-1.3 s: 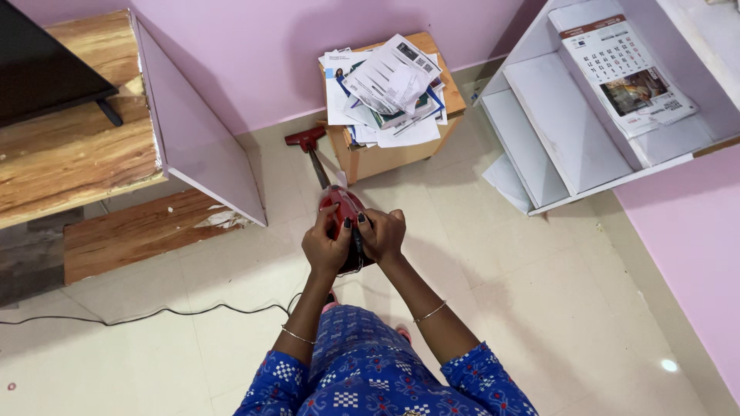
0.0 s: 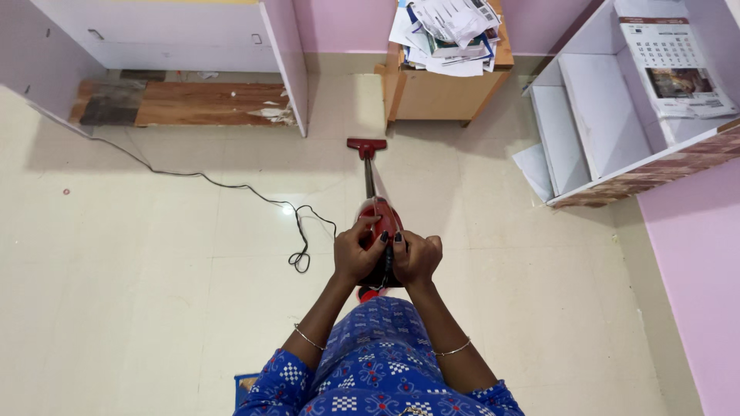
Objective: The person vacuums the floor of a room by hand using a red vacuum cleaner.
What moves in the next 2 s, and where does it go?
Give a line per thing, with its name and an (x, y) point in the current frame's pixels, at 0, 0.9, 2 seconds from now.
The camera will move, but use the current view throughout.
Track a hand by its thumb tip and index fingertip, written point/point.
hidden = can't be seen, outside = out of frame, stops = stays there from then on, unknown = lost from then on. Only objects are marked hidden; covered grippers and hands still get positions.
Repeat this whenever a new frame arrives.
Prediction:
red vacuum cleaner: (377, 221) (369, 359) outside
left hand: (388, 235)/(379, 217) (385, 391)/(377, 355) outside
right hand: (395, 231)/(396, 239) (397, 393)/(391, 381) outside

